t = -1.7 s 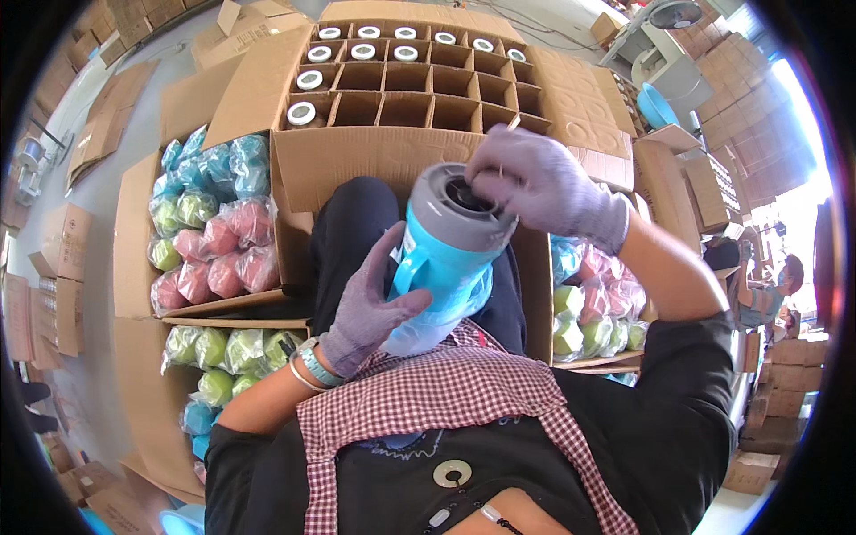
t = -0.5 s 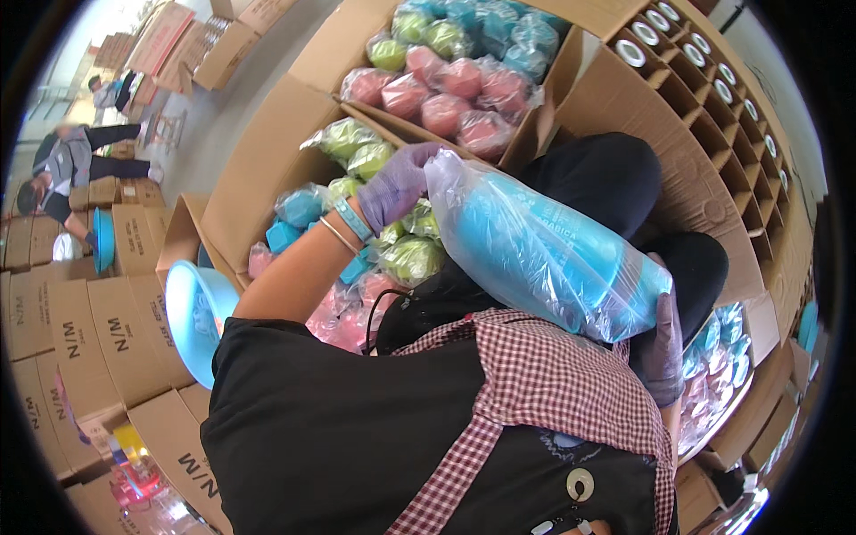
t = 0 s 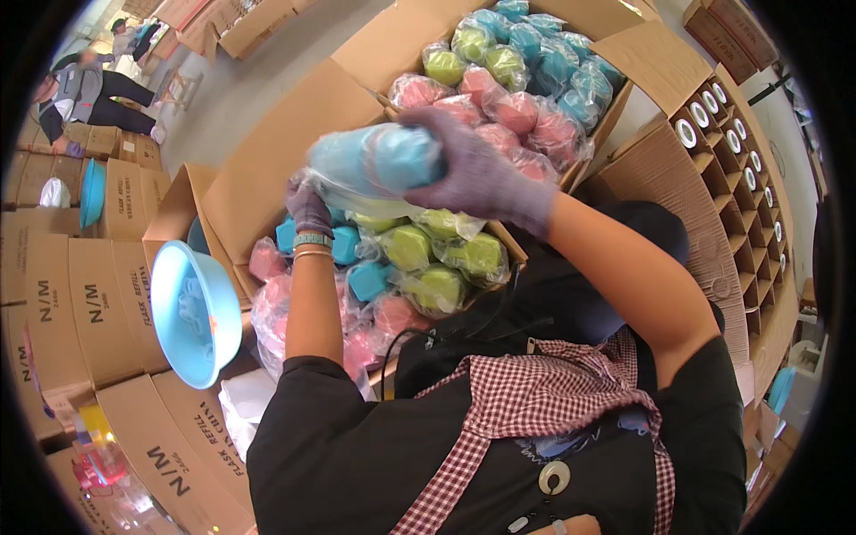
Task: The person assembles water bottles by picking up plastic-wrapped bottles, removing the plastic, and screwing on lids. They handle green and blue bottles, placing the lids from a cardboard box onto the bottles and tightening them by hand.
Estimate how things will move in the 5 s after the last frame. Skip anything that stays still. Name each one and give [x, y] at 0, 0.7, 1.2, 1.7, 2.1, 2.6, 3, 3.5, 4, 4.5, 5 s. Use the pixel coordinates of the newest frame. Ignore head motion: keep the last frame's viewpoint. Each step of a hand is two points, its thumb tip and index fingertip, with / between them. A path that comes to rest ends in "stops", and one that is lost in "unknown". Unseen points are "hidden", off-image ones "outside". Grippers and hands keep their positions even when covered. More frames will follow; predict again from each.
blue flask in clear plastic bag: [374, 166] [347, 186] [347, 186] [347, 186] [347, 186] [347, 186] [347, 186] [347, 186] hidden hidden hidden
green flask body in clear plastic bag: [376, 218] [376, 218] [381, 215] [384, 190] [595, 233] [703, 339] [690, 344] [747, 321] [754, 316] [713, 313] [740, 311]
grey screw-on cap of green flask: hidden hidden hidden hidden hidden [716, 277] [707, 319] [741, 299] [744, 281] [716, 275] [752, 277]
left hand: [315, 178]/[316, 172] [312, 191]/[321, 191] [357, 235]/[370, 219] [326, 208]/[341, 185] [445, 165]/[446, 101] [719, 294]/[717, 213] [630, 367]/[660, 297] [739, 303]/[746, 285] [765, 267]/[745, 245] [702, 187]/[679, 204] [762, 256]/[739, 216]
right hand: [414, 197]/[409, 119] [487, 187]/[481, 124] [580, 211]/[584, 167] [588, 230]/[587, 197] [697, 266]/[641, 207] [667, 333]/[695, 304] [730, 364]/[758, 341] [748, 304]/[742, 285] [748, 305]/[739, 268] [753, 310]/[739, 265] [757, 317]/[762, 271]

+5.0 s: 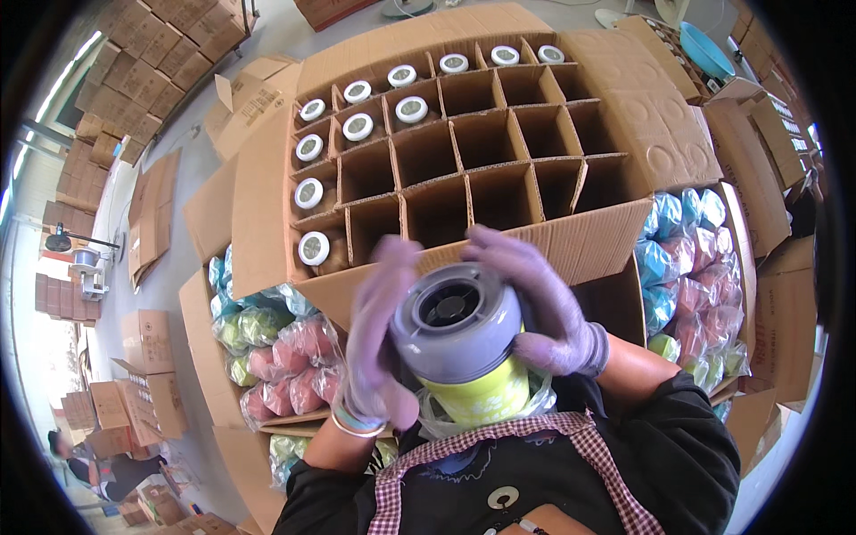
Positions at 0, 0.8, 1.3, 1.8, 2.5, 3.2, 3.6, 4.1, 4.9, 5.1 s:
green flask body in clear plastic bag: [477, 381] [459, 360] [459, 360] [459, 360] [459, 360] [459, 360] [459, 360] [475, 418] [529, 413] [498, 467]
grey screw-on cap of green flask: [455, 318] [308, 237] [320, 256] [237, 302] [417, 296] [465, 299] [448, 310] [457, 428] [582, 358] [569, 460]
silver glass flask liner with white cap: [411, 110] [411, 110] [394, 89] [371, 240] [444, 345] hidden hidden hidden hidden hidden
left hand: [383, 364]/[392, 256] [282, 269]/[288, 218] [322, 252]/[345, 208] [259, 270]/[283, 227] [400, 368]/[397, 259] [514, 425]/[484, 298] [386, 303]/[402, 268] [490, 365]/[501, 318] [558, 431]/[503, 369] [512, 477]/[512, 403]
right hand: [530, 321]/[486, 236] [390, 83]/[385, 82] [387, 72]/[371, 43] [525, 431]/[472, 229] [455, 317]/[418, 246] [494, 235]/[442, 280] [512, 360]/[465, 338] [529, 468]/[483, 462] [536, 384]/[529, 335] [551, 482]/[501, 440]

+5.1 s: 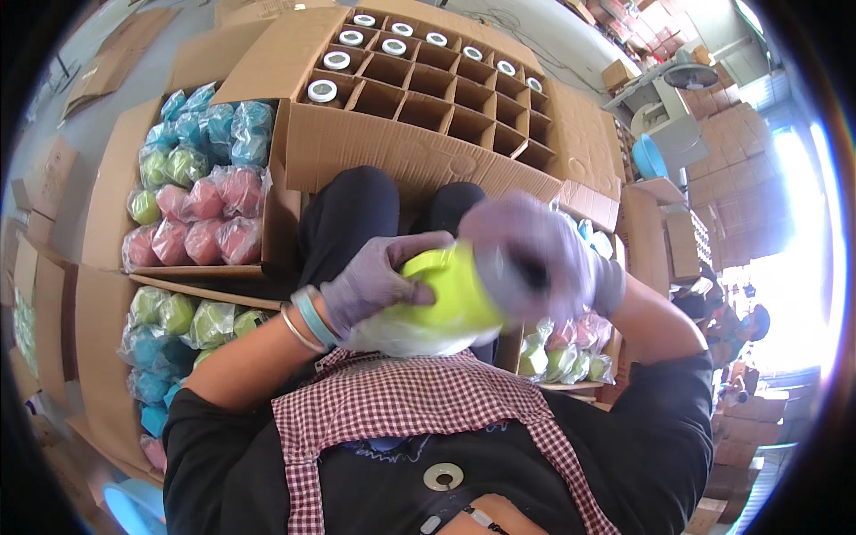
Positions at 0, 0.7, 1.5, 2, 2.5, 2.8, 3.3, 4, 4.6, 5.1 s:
green flask body in clear plastic bag: [435, 297] [430, 298] [437, 299] [412, 299] [389, 314] [364, 310] [390, 299] [251, 167] [225, 173] [220, 171]
grey screw-on cap of green flask: [512, 278] [501, 295] [476, 271] [462, 257] [336, 314] [277, 339] [311, 318] hidden hidden hidden
left hand: [446, 313]/[452, 248] [430, 293]/[456, 231] [433, 326]/[434, 247] [374, 291]/[379, 251] [426, 361]/[428, 331] [264, 311]/[262, 300] [278, 343]/[275, 298] [195, 147]/[207, 160] [197, 177]/[192, 185] [282, 151]/[275, 146]
right hand: [506, 282]/[476, 218] [502, 322]/[472, 262] [505, 254]/[520, 237] [496, 262]/[495, 242] [410, 360]/[397, 329] [462, 332]/[439, 254] [451, 331]/[452, 284] [243, 161]/[257, 110] [218, 196]/[208, 180] [301, 208]/[287, 185]

